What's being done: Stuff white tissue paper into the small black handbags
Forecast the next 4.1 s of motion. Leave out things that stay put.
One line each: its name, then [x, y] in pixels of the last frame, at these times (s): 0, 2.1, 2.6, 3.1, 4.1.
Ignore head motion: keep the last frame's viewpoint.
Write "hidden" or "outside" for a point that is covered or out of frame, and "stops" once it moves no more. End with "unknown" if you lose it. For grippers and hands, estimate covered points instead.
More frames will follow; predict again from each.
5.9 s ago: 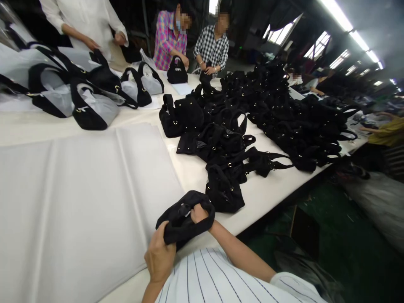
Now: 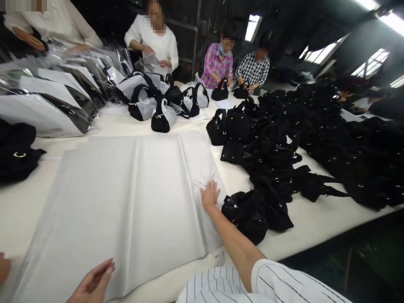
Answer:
small black handbag: [246, 215] [246, 215] [246, 215] [246, 215] [216, 224]
white tissue paper sheet: [126, 210] hidden hidden outside [260, 205]

